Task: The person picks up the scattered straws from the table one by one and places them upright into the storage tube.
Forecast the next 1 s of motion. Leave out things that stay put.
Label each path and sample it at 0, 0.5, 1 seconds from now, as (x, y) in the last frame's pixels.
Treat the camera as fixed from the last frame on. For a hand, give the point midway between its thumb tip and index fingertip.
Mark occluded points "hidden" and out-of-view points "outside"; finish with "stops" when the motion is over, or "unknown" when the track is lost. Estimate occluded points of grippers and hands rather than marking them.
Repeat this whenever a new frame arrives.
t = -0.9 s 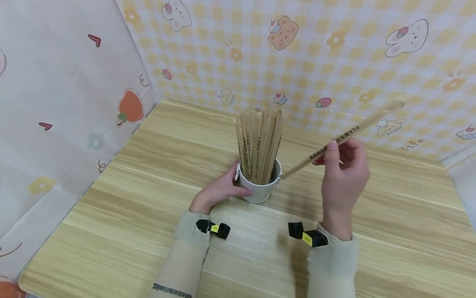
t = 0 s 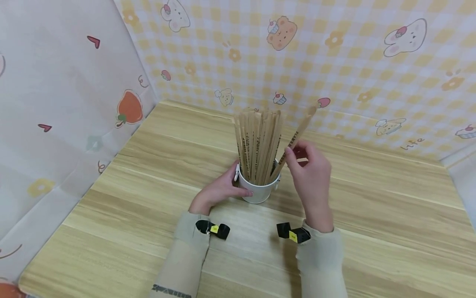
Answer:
straw in brown paper wrapper: (293, 143) (279, 154) (276, 153)
right hand: (287, 148) (276, 161) (274, 162)

